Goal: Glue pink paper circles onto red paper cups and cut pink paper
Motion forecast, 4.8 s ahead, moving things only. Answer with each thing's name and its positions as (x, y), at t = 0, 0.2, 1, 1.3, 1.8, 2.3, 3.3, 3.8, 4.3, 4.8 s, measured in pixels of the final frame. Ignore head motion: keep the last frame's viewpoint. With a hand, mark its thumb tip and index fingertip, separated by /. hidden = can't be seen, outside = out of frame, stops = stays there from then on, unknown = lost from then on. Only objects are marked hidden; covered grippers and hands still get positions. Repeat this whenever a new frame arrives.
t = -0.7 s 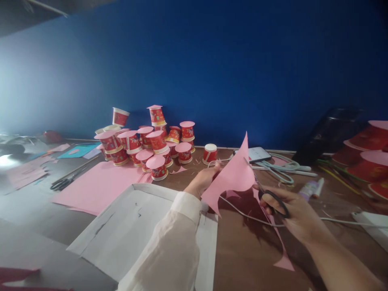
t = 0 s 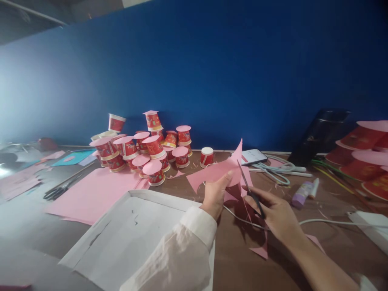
black-handled scissors: (251, 193) (251, 194) (256, 193) (256, 193) (257, 192) (259, 191) stops
pink paper sheet with scalloped cutouts: (233, 175) (235, 175) (239, 175) (239, 176) (241, 177) (243, 181) stops
right hand: (240, 195)/(239, 188) (242, 195)/(240, 189) (248, 194)/(243, 186) (248, 194)/(245, 187) (251, 194)/(247, 187) (253, 195)/(249, 188) stops

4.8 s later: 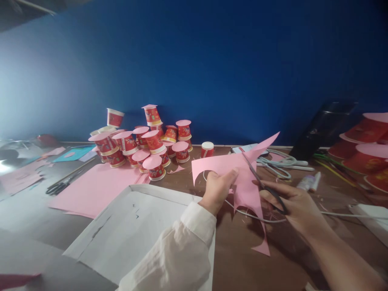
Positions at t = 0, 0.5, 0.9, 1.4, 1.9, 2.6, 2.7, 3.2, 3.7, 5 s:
pink paper sheet with scalloped cutouts: (244, 176) (245, 177) (244, 178) (242, 177) (243, 180) (245, 180) (246, 180) (245, 181) (245, 181) (246, 184)

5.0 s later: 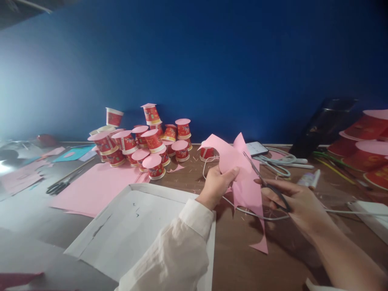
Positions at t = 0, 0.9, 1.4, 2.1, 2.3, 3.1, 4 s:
black-handled scissors: (264, 184) (264, 180) (259, 182) (253, 183) stops
pink paper sheet with scalloped cutouts: (245, 181) (239, 191) stops
round pink paper piece: hidden (226, 158) (231, 159) (234, 164) stops
left hand: (244, 166)/(231, 177) (240, 167)/(231, 166) (238, 164)/(231, 165) (243, 165)/(232, 170) (244, 166)/(234, 171) (243, 167)/(234, 170) (242, 166)/(231, 171)
right hand: (259, 189)/(253, 182) (256, 181)/(253, 177) unknown

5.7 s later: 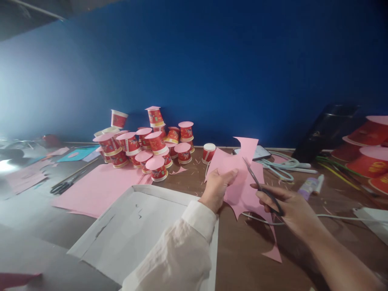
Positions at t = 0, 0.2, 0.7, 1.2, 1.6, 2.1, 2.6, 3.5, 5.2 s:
left hand: (243, 168)/(231, 173) (243, 168)/(232, 173) (242, 167)/(232, 172) (238, 166)/(231, 168) (240, 167)/(233, 172) (244, 171)/(238, 171) (243, 171)/(237, 174) (245, 170)/(237, 174) (240, 167)/(232, 173)

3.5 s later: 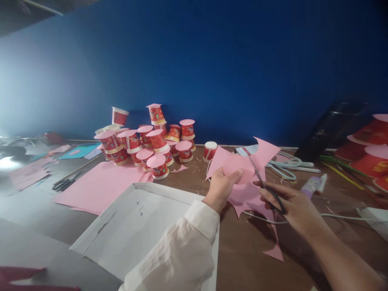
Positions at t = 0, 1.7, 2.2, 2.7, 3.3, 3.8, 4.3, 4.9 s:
right hand: (257, 189)/(252, 183) (256, 190)/(252, 185) (257, 188)/(254, 184) (258, 188)/(254, 183) (258, 189)/(256, 183) (254, 182)/(248, 183) (250, 184)/(243, 186) (249, 187)/(244, 189)

